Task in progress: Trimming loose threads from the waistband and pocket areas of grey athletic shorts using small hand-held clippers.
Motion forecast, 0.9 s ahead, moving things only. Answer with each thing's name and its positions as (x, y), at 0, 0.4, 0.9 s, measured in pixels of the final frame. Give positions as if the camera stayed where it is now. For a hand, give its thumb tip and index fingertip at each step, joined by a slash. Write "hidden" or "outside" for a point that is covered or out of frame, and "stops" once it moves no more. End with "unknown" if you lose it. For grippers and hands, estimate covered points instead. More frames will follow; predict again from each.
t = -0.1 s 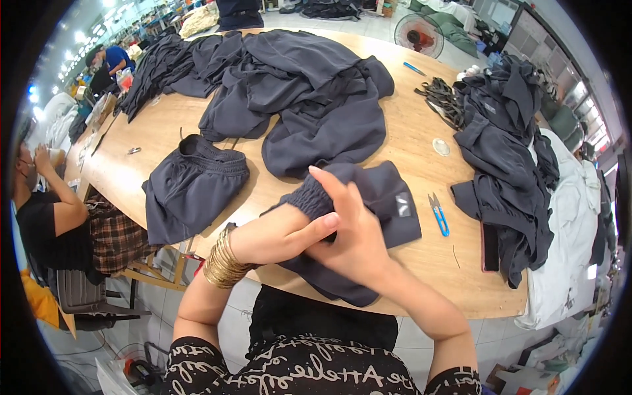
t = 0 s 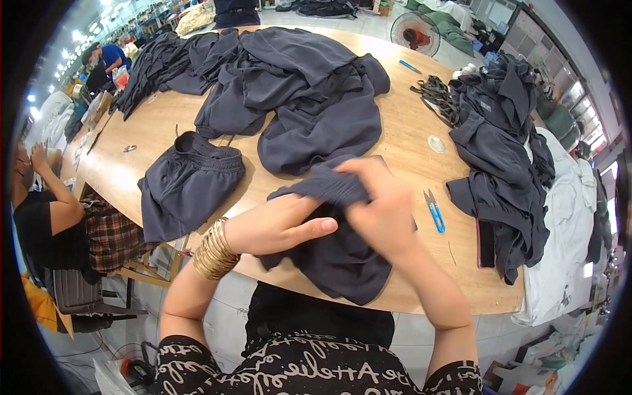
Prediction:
dark grey athletic shorts: (334, 235) (351, 221) (405, 200)
left hand: (332, 227)/(333, 194) (295, 174)/(309, 138) (331, 143)/(351, 125)
right hand: (354, 192)/(351, 162) (437, 148)/(429, 138) (477, 98)/(471, 86)

